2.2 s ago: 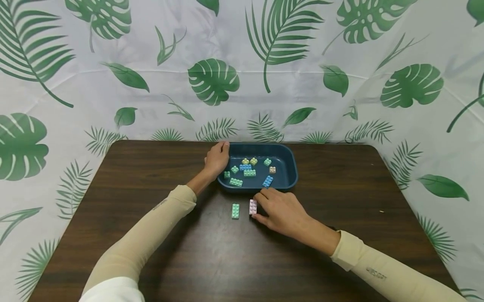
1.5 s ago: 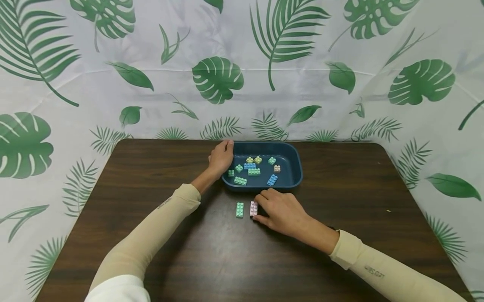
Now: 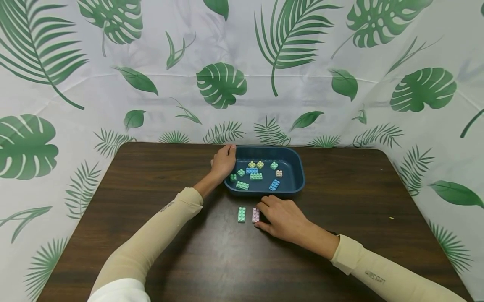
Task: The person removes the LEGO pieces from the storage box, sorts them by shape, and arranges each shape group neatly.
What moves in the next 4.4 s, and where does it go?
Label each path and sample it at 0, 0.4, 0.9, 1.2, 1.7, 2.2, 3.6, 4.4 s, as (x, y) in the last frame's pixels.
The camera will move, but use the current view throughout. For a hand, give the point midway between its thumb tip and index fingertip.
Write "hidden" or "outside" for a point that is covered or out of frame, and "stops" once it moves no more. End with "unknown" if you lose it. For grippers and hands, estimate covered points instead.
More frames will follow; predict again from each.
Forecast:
right hand: (258, 217) (259, 216) (261, 208) (265, 195) (267, 181) (271, 184) (271, 186) (270, 178)

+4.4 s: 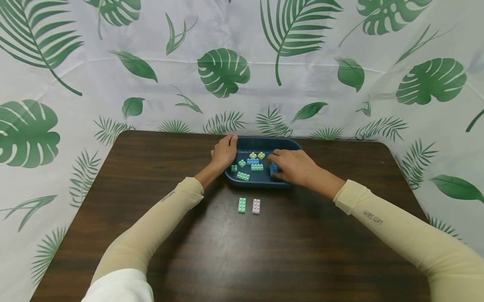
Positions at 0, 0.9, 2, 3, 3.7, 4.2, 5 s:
blue 2x4 LEGO brick: (274, 169) (272, 171) (276, 184) (275, 202) (273, 207) stops
right hand: (272, 171) (270, 174) (275, 186) (273, 205) (271, 210) stops

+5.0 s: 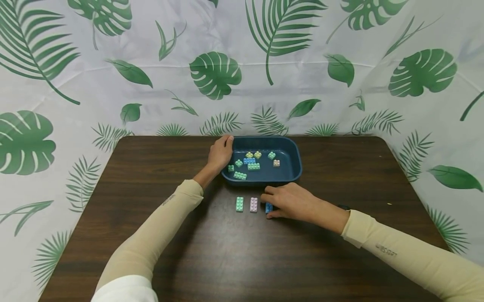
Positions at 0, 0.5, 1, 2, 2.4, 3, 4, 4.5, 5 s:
right hand: (267, 211) (267, 210) (263, 212) (254, 198) (256, 187) (242, 172) (239, 174) stops

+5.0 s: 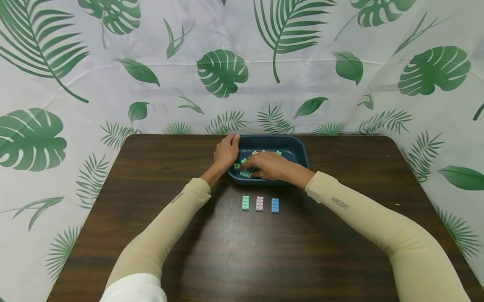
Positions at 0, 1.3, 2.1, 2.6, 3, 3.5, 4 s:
mint green 2x4 LEGO brick: (246, 174) (256, 165) (275, 167) (285, 171) (291, 182) (294, 192) (291, 199)
right hand: (247, 175) (257, 166) (275, 169) (286, 173) (292, 183) (295, 195) (292, 202)

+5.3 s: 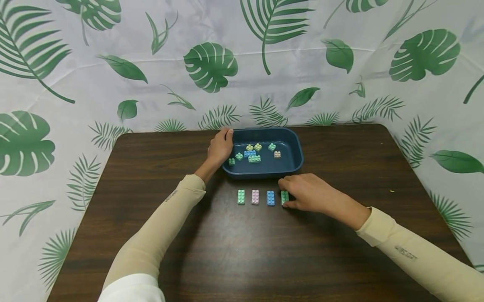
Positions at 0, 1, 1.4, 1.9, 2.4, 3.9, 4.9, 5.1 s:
right hand: (286, 200) (284, 200) (275, 198) (265, 188) (254, 163) (253, 162) (259, 160) (262, 159)

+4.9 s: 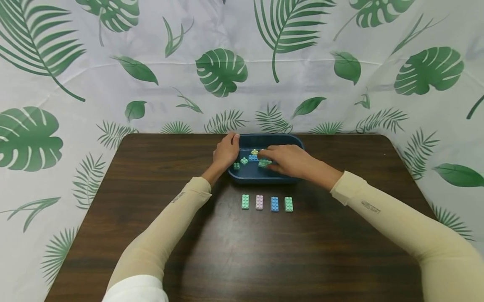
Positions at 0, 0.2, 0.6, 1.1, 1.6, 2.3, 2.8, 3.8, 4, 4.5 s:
mint green 2x4 LEGO brick: (265, 164) (269, 162) (277, 164) (280, 178) (286, 189) (302, 196) (305, 200) stops
right hand: (265, 165) (268, 164) (277, 166) (280, 181) (287, 192) (302, 197) (303, 200) stops

